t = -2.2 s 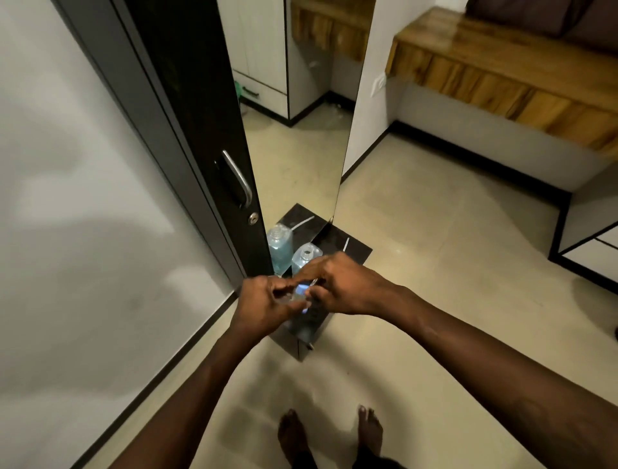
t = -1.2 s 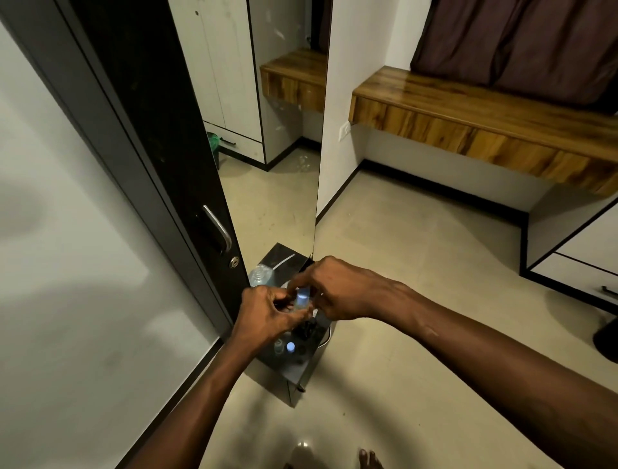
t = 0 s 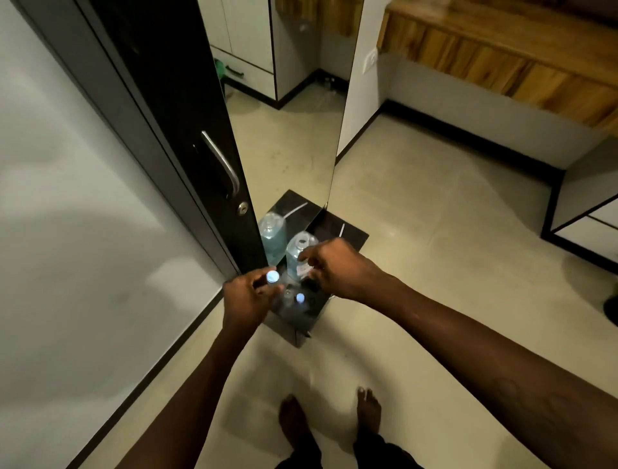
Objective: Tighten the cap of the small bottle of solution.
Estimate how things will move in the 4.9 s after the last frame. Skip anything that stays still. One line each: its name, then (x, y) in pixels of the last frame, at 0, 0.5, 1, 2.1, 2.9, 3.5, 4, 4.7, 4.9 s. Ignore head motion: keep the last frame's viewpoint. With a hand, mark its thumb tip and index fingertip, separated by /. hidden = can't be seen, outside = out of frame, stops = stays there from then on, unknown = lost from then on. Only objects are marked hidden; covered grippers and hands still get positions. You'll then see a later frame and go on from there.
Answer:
small clear bottle: (271, 283) (269, 296) (278, 291) stops
small blue cap: (272, 277) (269, 291) (278, 286) stops
small clear bottle: (289, 297) (289, 297) (289, 297) (288, 299) (307, 264) (324, 236) (330, 231) (330, 216) (333, 222)
small blue cap: (300, 298) (300, 298) (300, 295) hidden (321, 249) (337, 221) (344, 214) (342, 198) (342, 200)
left hand: (278, 289)/(272, 273) (272, 298)/(271, 294) (280, 295)/(276, 286) (295, 300)/(286, 296) (315, 268)/(302, 255) (337, 237)/(324, 216) (343, 231)/(337, 214) (342, 218)/(335, 199) (341, 225)/(335, 208)
right hand: (314, 271)/(302, 262) (320, 300)/(320, 301) (312, 306)/(300, 293) (298, 305)/(296, 303) (332, 255)/(316, 239) (359, 215)/(322, 211) (353, 211)/(327, 211) (348, 207)/(335, 202) (315, 201)/(358, 205)

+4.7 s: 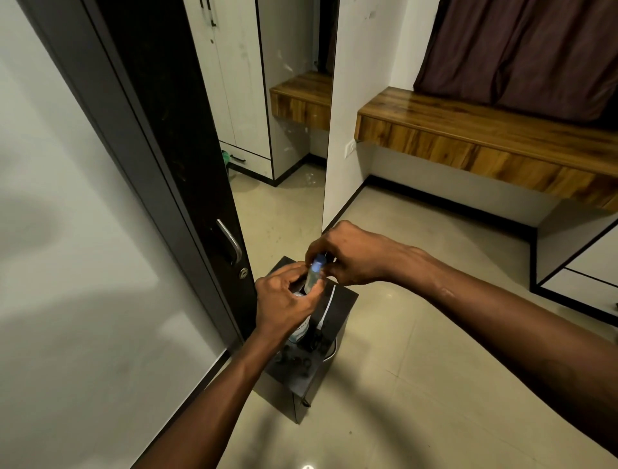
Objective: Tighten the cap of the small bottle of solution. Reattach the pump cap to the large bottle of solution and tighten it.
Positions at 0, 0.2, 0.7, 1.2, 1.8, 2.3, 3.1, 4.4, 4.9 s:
small clear bottle: (313, 278) (315, 283) (312, 287) (312, 298) (296, 347) (288, 362) (281, 358) hidden (286, 360)
small blue cap: (318, 264) (318, 265) (318, 269) (318, 285) (297, 340) (287, 353) (278, 349) hidden (285, 353)
large bottle of blue solution: (299, 330) (299, 330) (299, 330) (299, 330) (299, 330) (299, 330) (299, 330) (296, 271) (315, 237)
black pump cap with tube: (317, 335) (317, 335) (317, 335) (317, 335) (317, 335) (317, 335) (317, 335) (321, 324) (335, 290)
left hand: (321, 279)/(314, 265) (320, 285)/(315, 272) (322, 287)/(313, 271) (322, 299)/(316, 282) (300, 345)/(293, 339) (292, 373)/(284, 374) (285, 365)/(279, 373) (310, 317)/(284, 305) (315, 299)/(299, 279)
right hand: (323, 270)/(314, 267) (297, 267)/(332, 268) (310, 276)/(310, 262) (320, 288)/(318, 288) (302, 345)/(300, 341) (288, 359)/(289, 355) (280, 353)/(282, 348) (319, 343)/(312, 336) (355, 292)/(335, 282)

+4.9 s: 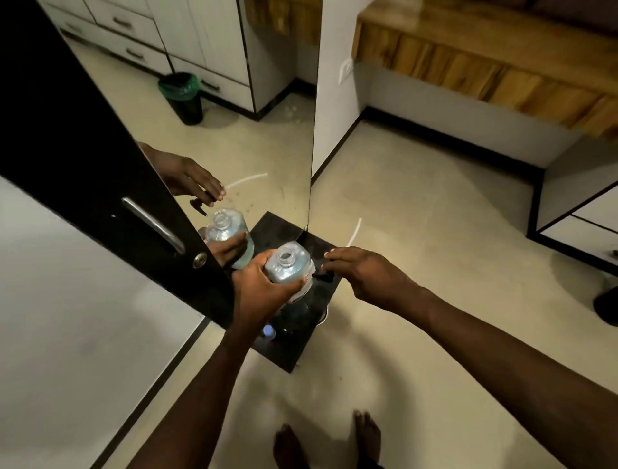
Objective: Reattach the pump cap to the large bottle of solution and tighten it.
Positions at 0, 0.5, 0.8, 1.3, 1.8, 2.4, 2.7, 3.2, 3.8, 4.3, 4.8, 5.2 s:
large bottle of blue solution: (290, 270) (328, 268) (336, 274) (356, 285) (369, 285) (362, 281) (364, 284) (353, 280) (342, 274) (335, 270) (313, 277) (287, 300)
black pump cap with tube: (328, 268) (540, 53) outside (468, 97) (388, 194) (386, 176) (393, 178) (395, 168) (362, 184) (361, 181) (324, 228) (291, 270)
left hand: (303, 279)/(281, 253) (347, 278)/(316, 230) (356, 284)/(328, 232) (378, 294)/(349, 225) (386, 281)/(362, 217) (380, 273)/(358, 215) (383, 273)/(362, 215) (368, 270)/(355, 219) (356, 266)/(341, 213) (346, 266)/(335, 222) (314, 289)/(308, 254) (284, 313)/(282, 281)
right hand: (354, 271)/(328, 258) (513, 77)/(536, 8) (590, 21)/outside (463, 137)/(448, 64) (395, 228)/(371, 189) (383, 230)/(391, 79) (344, 226)/(373, 115) (341, 217)/(363, 94) (340, 231)/(333, 106) (344, 225)/(326, 129) (308, 257)/(310, 223) (282, 289)/(279, 265)

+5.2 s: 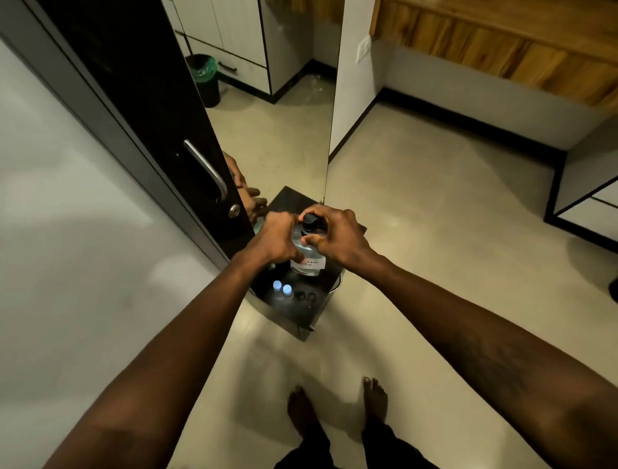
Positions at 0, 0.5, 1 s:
large bottle of blue solution: (308, 253) (297, 265) (297, 267)
black pump cap with tube: (313, 224) (301, 242) (300, 247)
left hand: (305, 266)/(303, 238) (289, 267)/(290, 256) (292, 251)/(292, 252)
right hand: (304, 243)/(301, 221) (296, 252)/(293, 239) (309, 260)/(307, 254)

